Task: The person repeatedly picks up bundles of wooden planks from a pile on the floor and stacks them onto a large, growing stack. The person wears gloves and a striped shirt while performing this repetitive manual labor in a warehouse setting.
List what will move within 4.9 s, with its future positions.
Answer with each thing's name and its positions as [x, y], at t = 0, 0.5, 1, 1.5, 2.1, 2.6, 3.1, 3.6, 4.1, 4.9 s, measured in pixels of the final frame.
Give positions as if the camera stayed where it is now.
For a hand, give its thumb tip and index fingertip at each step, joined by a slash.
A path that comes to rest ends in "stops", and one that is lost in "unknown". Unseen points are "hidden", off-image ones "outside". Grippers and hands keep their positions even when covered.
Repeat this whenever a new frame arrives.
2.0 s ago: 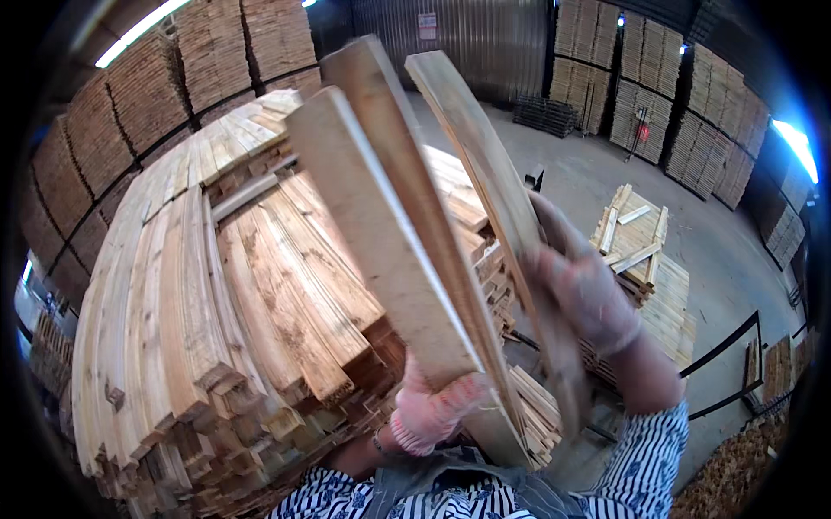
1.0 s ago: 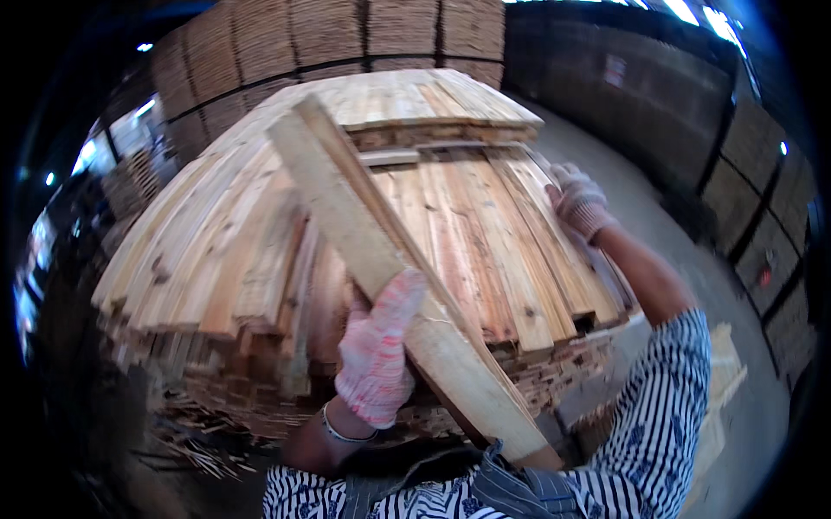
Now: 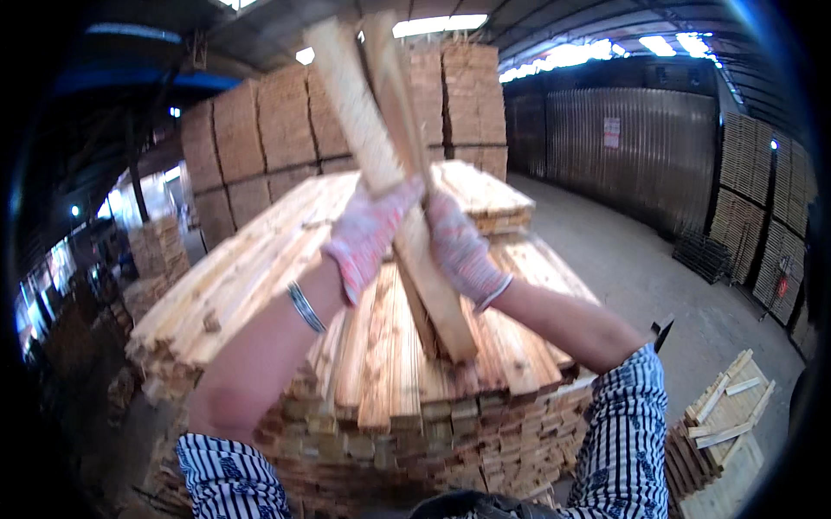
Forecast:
bundle of wooden planks: [405, 201] [328, 211] [249, 301] [248, 313] [252, 285] [262, 307] [391, 197] [397, 182] [497, 238] [494, 182]
narrow wooden planks: hidden [484, 209] [505, 278] [453, 248] [461, 254] [452, 259] stops
pale wooden plank: hidden hidden hidden [499, 322] [499, 322] [489, 312] [457, 181] [425, 169] [492, 215] [505, 183]
thin wooden plank: hidden hidden hidden hidden hidden hidden hidden hidden [246, 265] [387, 158]
left hand: [419, 175]/[413, 169] [297, 112]/[307, 129] [262, 225]/[269, 249] [264, 244]/[268, 256] [274, 232]/[286, 245] [273, 235]/[284, 252] [359, 153]/[351, 132] [393, 179]/[388, 156] [251, 238]/[237, 221] [424, 56]/[428, 69]
right hand: [430, 215]/[431, 197] [475, 201]/[483, 189] [502, 284]/[511, 289] [484, 276]/[457, 243] [468, 263]/[450, 250] [488, 327]/[485, 295] [410, 111]/[416, 104] [398, 196]/[415, 147] [457, 181]/[458, 180] [486, 77]/[480, 85]

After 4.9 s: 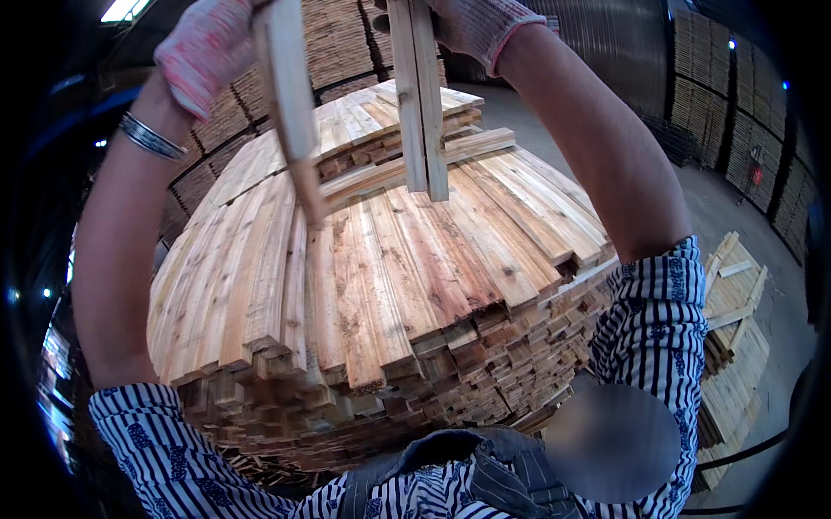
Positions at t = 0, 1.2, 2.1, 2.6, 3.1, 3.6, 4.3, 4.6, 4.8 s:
bundle of wooden planks: [418, 71] [433, 222] [438, 275] [425, 283] [449, 269] [455, 277] [463, 265] stops
pale wooden plank: [432, 71] [484, 188] [471, 230] [416, 263] [436, 277] [418, 257] [428, 215] [514, 127] [501, 194]
thin wooden plank: [286, 84] [182, 303] [189, 299] [189, 298] [191, 302] [192, 315] [183, 272] [260, 213] [339, 251]
left hand: outside [196, 228]/[204, 244] [207, 227]/[211, 251] [204, 225]/[210, 249] [209, 226]/[214, 244] [209, 228]/[213, 245] [196, 205]/[197, 221] [282, 123]/[282, 144] [348, 194]/[333, 191]
right hand: outside [599, 220]/[549, 163] [575, 230]/[522, 189] [513, 257]/[457, 223] [518, 255]/[469, 219] [516, 255]/[473, 220] [494, 210]/[470, 186] [468, 119]/[465, 107] [460, 191]/[461, 158]

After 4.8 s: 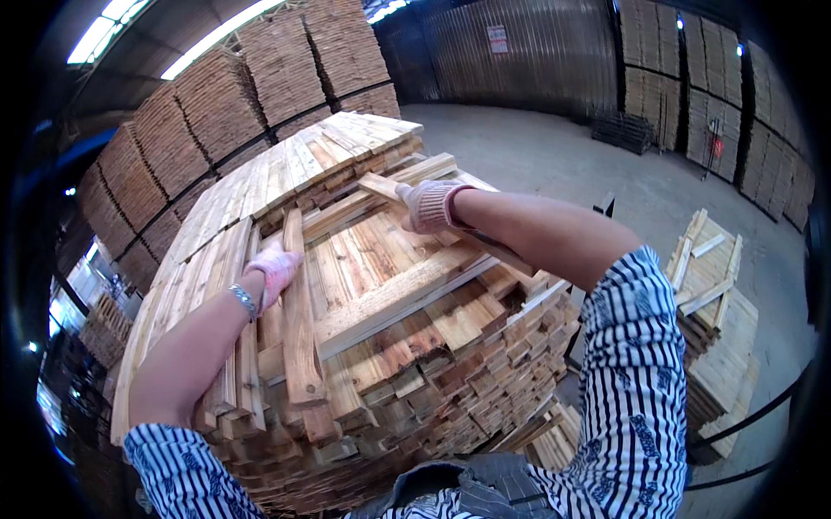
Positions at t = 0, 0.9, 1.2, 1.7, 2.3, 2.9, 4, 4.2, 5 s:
narrow wooden planks: [364, 201] [364, 201] [364, 201] [364, 201] [364, 201] [394, 182] [369, 198] stops
pale wooden plank: [448, 223] [328, 295] [268, 328] [270, 326] [266, 310] [266, 310] [273, 323] [265, 315] [264, 333]
thin wooden plank: [296, 298] [335, 323] hidden hidden hidden hidden hidden hidden hidden
left hand: [298, 241]/[285, 238] [215, 287]/[208, 278] [207, 298]/[202, 290] [207, 299]/[206, 290] [199, 309]/[198, 298] [205, 295]/[206, 282] [206, 305]/[207, 296] [203, 301]/[205, 293] [478, 229]/[460, 185]
right hand: [407, 225]/[407, 189] [296, 277]/[285, 250] [260, 311]/[272, 291] [287, 294]/[283, 290] [270, 256]/[282, 257] [375, 202]/[363, 197] [273, 298]/[269, 292] [264, 293]/[266, 283] [455, 476]/[457, 465]

